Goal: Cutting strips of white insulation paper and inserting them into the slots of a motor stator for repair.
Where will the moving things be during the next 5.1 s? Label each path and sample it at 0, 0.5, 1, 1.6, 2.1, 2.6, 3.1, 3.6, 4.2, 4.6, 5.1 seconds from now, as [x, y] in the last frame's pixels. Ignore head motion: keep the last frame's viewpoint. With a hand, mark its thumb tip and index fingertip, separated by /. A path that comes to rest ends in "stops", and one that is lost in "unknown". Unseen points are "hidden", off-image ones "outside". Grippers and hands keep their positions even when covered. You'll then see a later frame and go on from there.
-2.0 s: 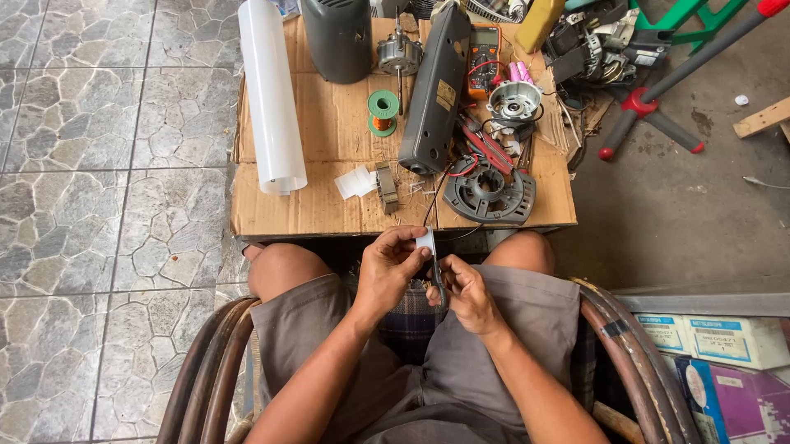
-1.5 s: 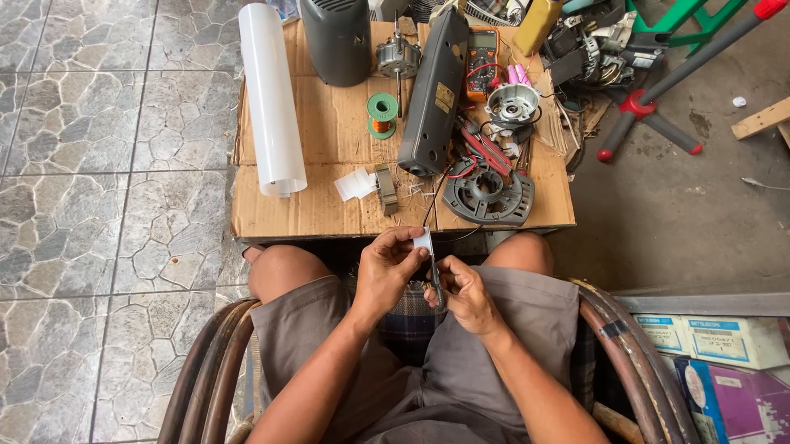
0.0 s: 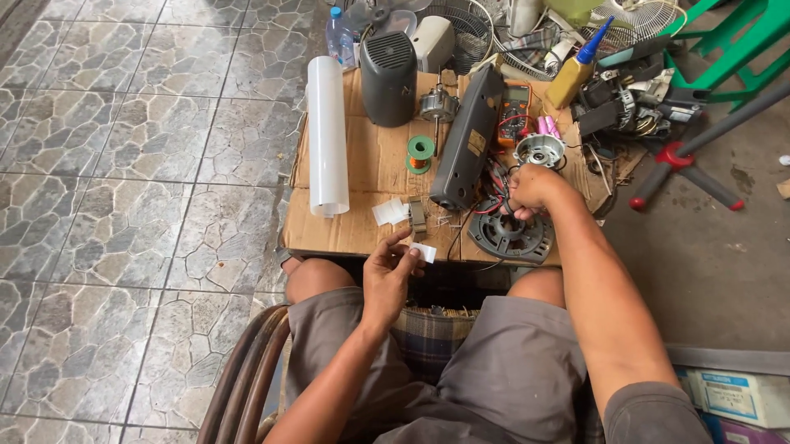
small white insulation paper strip: [423, 253] [436, 271] [458, 263] [481, 247] [463, 237] [456, 243] [459, 251] [461, 257] [470, 261] stops
slotted metal motor stator: [417, 218] [417, 218] [417, 218] [422, 218] [427, 243] [432, 248] [439, 254] [444, 263] stops
left hand: [417, 251]/[412, 233] [429, 267]/[429, 259] [419, 241]/[419, 230] [435, 252]/[422, 195] [449, 281]/[430, 205] [446, 293]/[425, 212] [453, 296]/[435, 218] [457, 305]/[443, 226] [461, 314]/[451, 230] stops
right hand: [514, 208]/[510, 206] [438, 286]/[426, 270] [465, 272]/[465, 275] [479, 256]/[482, 238] [465, 244]/[463, 232] [466, 249]/[462, 244] [472, 253]/[465, 259] [476, 258]/[470, 269] [477, 265]/[472, 259] [485, 258]/[476, 267] [685, 317]/[659, 295]

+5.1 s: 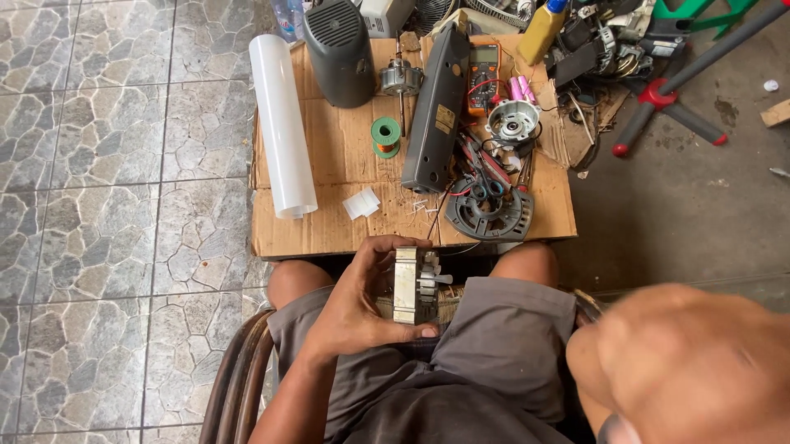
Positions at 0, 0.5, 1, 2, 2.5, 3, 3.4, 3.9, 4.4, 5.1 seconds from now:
small white insulation paper strip: [441, 279] [441, 277] [445, 279] [444, 280] [430, 267] [431, 265] [430, 268] [430, 274] [430, 277] [424, 269]
slotted metal motor stator: [415, 286] [413, 284] [417, 284] [415, 286] [401, 280] [405, 277] [408, 280] [406, 288] [404, 290] [388, 266]
left hand: [433, 338]/[412, 247] [434, 338]/[408, 245] [435, 340]/[411, 246] [433, 340]/[409, 247] [417, 328]/[396, 240] [422, 324]/[396, 236] [425, 329]/[403, 240] [424, 344]/[404, 247] [423, 352]/[403, 248] [395, 318]/[388, 231]
right hand: [656, 401]/[629, 365] outside/[762, 369] [559, 202]/[557, 204] unknown

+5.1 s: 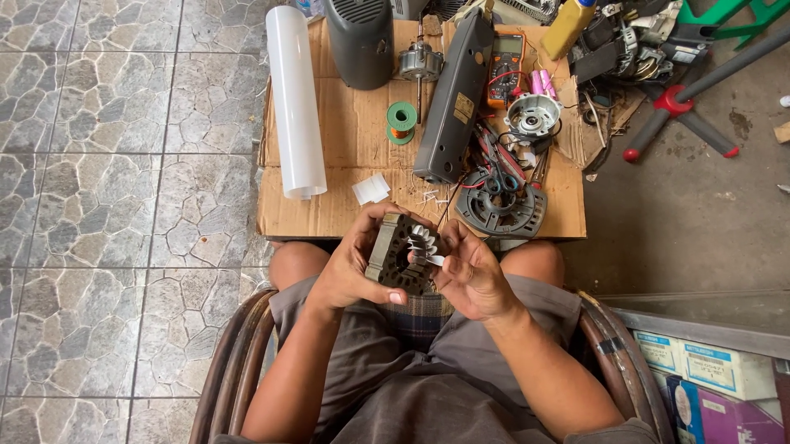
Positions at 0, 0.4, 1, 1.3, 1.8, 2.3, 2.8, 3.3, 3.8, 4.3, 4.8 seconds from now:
black-handled scissors: [500, 178] [500, 178] [500, 178] [500, 178] [500, 178] [500, 178] [496, 162] [453, 202] [466, 225] [448, 262] [439, 270]
small white insulation paper strip: [434, 259] [426, 247] [469, 225] [477, 227] [453, 237] [424, 228] [410, 225] [411, 217] [421, 224] stops
slotted metal motor stator: [401, 253] [403, 241] [403, 194] [400, 190] stops
left hand: [405, 307]/[402, 218] [418, 297]/[405, 213] [417, 222]/[396, 170] [410, 217]/[398, 164] [450, 245]/[442, 216] [422, 234]/[418, 223] [409, 226]/[404, 225] [413, 219]/[413, 214] [418, 231]/[418, 227] [419, 231]/[417, 217] [418, 227]/[415, 211]
right hand: [443, 263]/[454, 247] [432, 260]/[429, 252] [481, 235]/[480, 229] [485, 230]/[493, 210] [461, 238]/[465, 231] [504, 181]/[506, 173] [502, 181]/[507, 168] [468, 229]/[456, 207] [457, 260]/[446, 233] [439, 302]/[434, 265] [432, 310]/[427, 275]

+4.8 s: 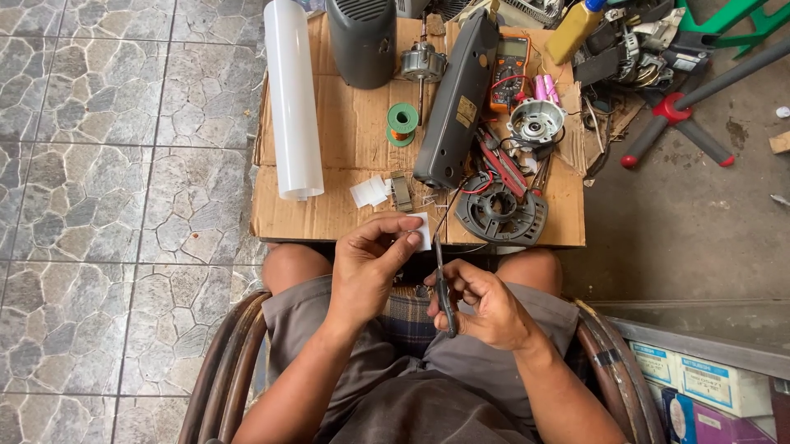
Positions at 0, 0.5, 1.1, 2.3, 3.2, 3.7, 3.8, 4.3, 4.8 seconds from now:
small white insulation paper strip: [418, 231] [423, 233] [419, 233] [421, 235] [419, 234] [429, 243] [429, 243] [429, 245] [432, 251]
left hand: [419, 237]/[417, 220] [423, 240]/[418, 216] [422, 240]/[415, 217] [426, 244]/[419, 220] [420, 243]/[415, 221] [434, 253]/[428, 228] [434, 254]/[428, 229] stops

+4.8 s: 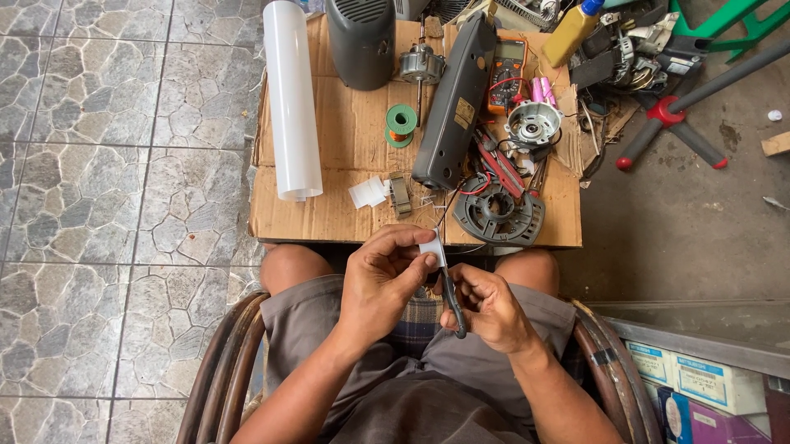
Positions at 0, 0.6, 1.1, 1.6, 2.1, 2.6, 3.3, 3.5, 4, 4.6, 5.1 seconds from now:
black-handled scissors: [447, 282] [448, 281] [446, 280] [499, 197] [498, 183] [498, 191] stops
small white insulation paper strip: [432, 250] [435, 252] [432, 254] [422, 244] [422, 239] [442, 256] [452, 245] [461, 247] [451, 260] [449, 274] [447, 278]
slotted metal motor stator: [400, 194] [400, 194] [400, 194] [400, 194] [400, 194] [400, 194] [403, 195] [410, 210] [420, 265] [422, 278] [427, 288]
left hand: [434, 257]/[430, 234] [437, 260]/[434, 236] [438, 260]/[436, 237] [418, 242]/[419, 229] [417, 241]/[414, 228] [443, 257]/[445, 255] [412, 226]/[398, 171] [426, 244]/[401, 184] [435, 314]/[415, 229] [436, 322]/[423, 239] [438, 331]/[435, 248]
right hand: [435, 318]/[435, 290] [435, 315]/[438, 289] [432, 313]/[432, 291] [505, 218]/[515, 207] [506, 202]/[508, 196] [440, 266]/[438, 257] [447, 260]/[453, 237] [453, 262]/[462, 241] [453, 273]/[456, 258] [461, 272]/[446, 281] [462, 273]/[451, 283]

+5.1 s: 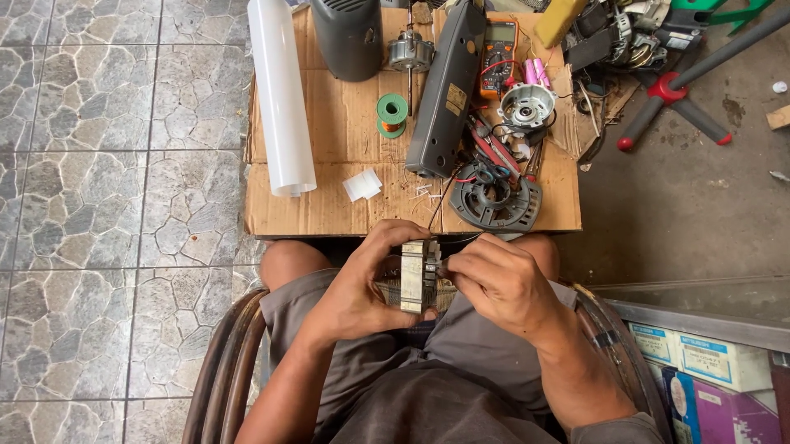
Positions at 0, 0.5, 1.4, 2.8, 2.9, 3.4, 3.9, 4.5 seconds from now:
slotted metal motor stator: [418, 276] [421, 281] [420, 279] [420, 285] [422, 285] [420, 285] [445, 270] [473, 266]
left hand: [432, 319]/[426, 236] [434, 324]/[429, 239] [436, 321]/[428, 238] [448, 337]/[419, 245] [448, 337]/[421, 244] [441, 332]/[413, 241] [447, 317]/[436, 227] [435, 288]/[453, 281]
right hand: [455, 260]/[444, 271] [450, 266]/[443, 274] [450, 261]/[446, 273] [452, 262]/[446, 259] [453, 263]/[445, 260] [452, 261]/[440, 256] [473, 261]/[431, 232] [502, 231]/[453, 277]

